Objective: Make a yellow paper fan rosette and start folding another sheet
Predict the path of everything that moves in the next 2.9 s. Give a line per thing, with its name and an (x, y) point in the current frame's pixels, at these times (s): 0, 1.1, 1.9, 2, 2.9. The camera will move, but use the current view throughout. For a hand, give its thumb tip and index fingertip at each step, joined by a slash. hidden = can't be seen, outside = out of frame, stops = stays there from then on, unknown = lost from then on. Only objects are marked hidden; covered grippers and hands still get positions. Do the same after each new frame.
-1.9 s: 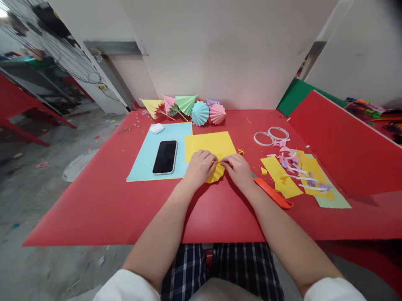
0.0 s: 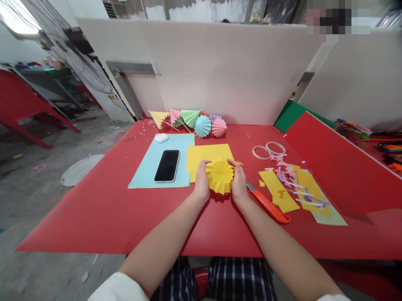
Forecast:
right hand: (238, 165)/(229, 160) (244, 161)/(231, 164) (243, 161)/(227, 162) (243, 161)/(230, 158) (220, 173)/(221, 158)

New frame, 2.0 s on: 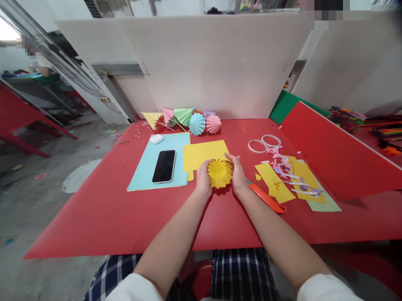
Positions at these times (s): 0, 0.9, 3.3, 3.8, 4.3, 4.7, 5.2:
yellow pleated paper rosette: (220, 173) (210, 168) (242, 158) stops
yellow paper sheet: (206, 154) (206, 154) (203, 158) (203, 162) (196, 160) (196, 175) (188, 167)
right hand: (237, 157)/(225, 154) (215, 170)/(216, 154) (197, 176)/(205, 160) (204, 171)/(205, 171) (210, 169)/(208, 164) (197, 188)/(192, 177) (201, 187)/(205, 190)

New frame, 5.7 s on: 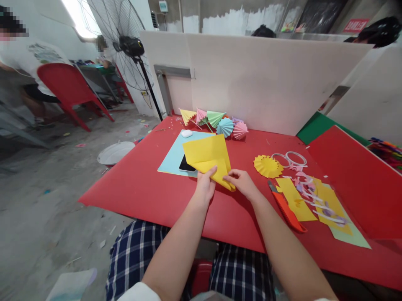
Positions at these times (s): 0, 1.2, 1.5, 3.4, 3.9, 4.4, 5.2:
yellow paper sheet: (209, 158) (211, 157) (216, 156) (220, 188) (222, 190) (228, 198) (223, 205)
left hand: (217, 166)/(210, 158) (215, 165)/(209, 156) (210, 163)/(214, 156) (223, 209)/(230, 199) (224, 211)/(232, 200) (225, 217)/(235, 206) (220, 204)/(223, 200)
right hand: (225, 176)/(228, 179) (237, 167)/(234, 168) (238, 168)/(236, 169) unknown

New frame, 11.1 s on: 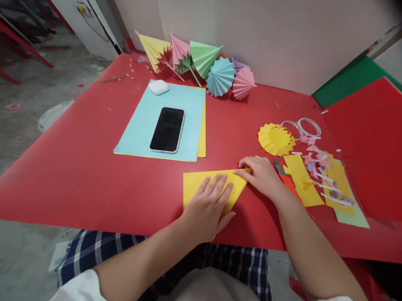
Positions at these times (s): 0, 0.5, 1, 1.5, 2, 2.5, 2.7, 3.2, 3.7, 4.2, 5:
right hand: (236, 171)/(241, 170) (240, 169)/(243, 171) (240, 168)/(242, 171) (243, 172)/(240, 172) (242, 200)/(238, 186) (249, 189)/(246, 173) (254, 179)/(250, 168) (243, 168)/(242, 169) (241, 169)/(239, 171) stops

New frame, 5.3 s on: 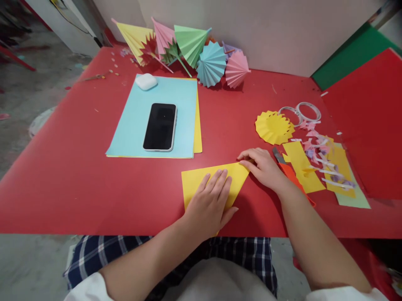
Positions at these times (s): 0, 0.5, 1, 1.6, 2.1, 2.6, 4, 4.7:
left hand: (236, 208)/(232, 180) (236, 208)/(232, 180) (236, 209)/(232, 179) (229, 203)/(233, 180) stops
right hand: (242, 161)/(239, 161) (242, 160)/(239, 163) (241, 161)/(239, 162) (241, 162)/(240, 161) (237, 194)/(234, 192) (241, 186)/(244, 171) (244, 192)/(239, 178) (242, 192)/(237, 178)

